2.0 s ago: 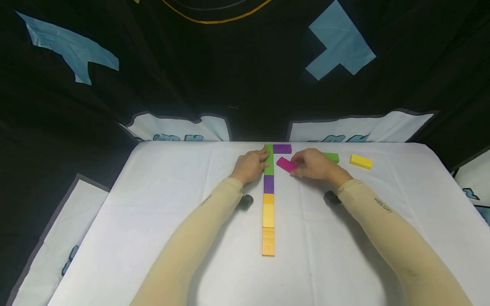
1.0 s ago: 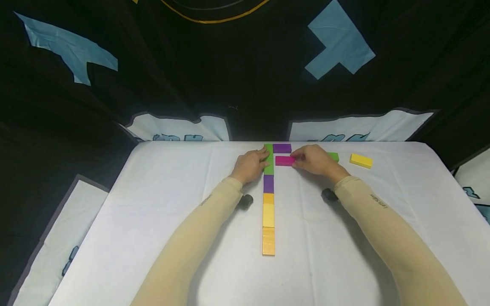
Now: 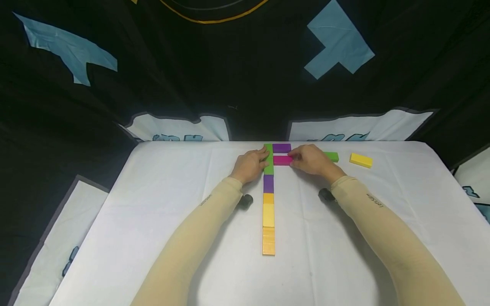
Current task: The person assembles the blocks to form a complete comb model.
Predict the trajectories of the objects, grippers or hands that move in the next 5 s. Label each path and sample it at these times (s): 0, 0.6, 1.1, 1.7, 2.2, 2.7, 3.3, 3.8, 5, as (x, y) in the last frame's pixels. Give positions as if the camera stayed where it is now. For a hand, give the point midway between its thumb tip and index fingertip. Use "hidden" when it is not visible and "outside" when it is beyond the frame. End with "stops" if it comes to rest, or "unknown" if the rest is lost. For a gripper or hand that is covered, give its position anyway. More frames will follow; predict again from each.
yellow block: (361, 160) (361, 160) (361, 160) (361, 160) (361, 158) (360, 158) (358, 157) (355, 154) (319, 164)
right hand: (284, 159) (293, 153) (318, 146) (349, 150) (351, 159) (354, 157) (353, 157) (348, 152) (312, 164)

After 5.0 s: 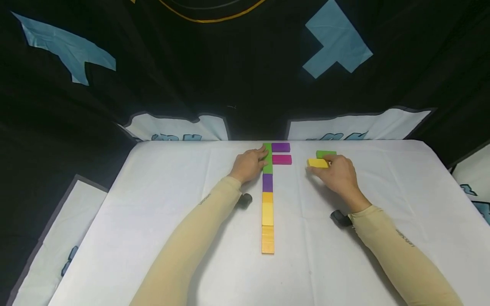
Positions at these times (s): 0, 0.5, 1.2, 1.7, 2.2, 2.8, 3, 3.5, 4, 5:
yellow block: (318, 163) (304, 167) (292, 170) (285, 173) stops
right hand: (310, 163) (297, 167) (285, 172) (278, 177) (284, 173) (283, 174) (283, 174) (289, 165) (310, 152) (322, 151)

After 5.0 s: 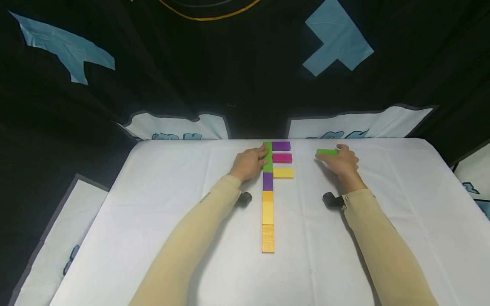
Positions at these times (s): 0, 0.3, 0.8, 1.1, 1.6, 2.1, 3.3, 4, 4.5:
green block: (327, 153) (327, 154) (327, 155) (327, 155) (329, 159) (329, 164) (308, 179) (294, 187) (289, 188)
right hand: (322, 150) (320, 153) (324, 155) (325, 156) (328, 160) (326, 165) (307, 181) (295, 186) (288, 186)

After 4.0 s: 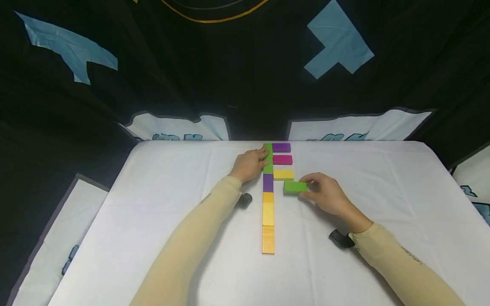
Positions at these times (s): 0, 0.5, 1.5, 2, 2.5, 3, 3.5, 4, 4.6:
green block: (295, 188) (289, 189) (286, 189) stops
right hand: (295, 187) (288, 187) (284, 190) (282, 190) (282, 189) (279, 186) (263, 191) (265, 190) (287, 173)

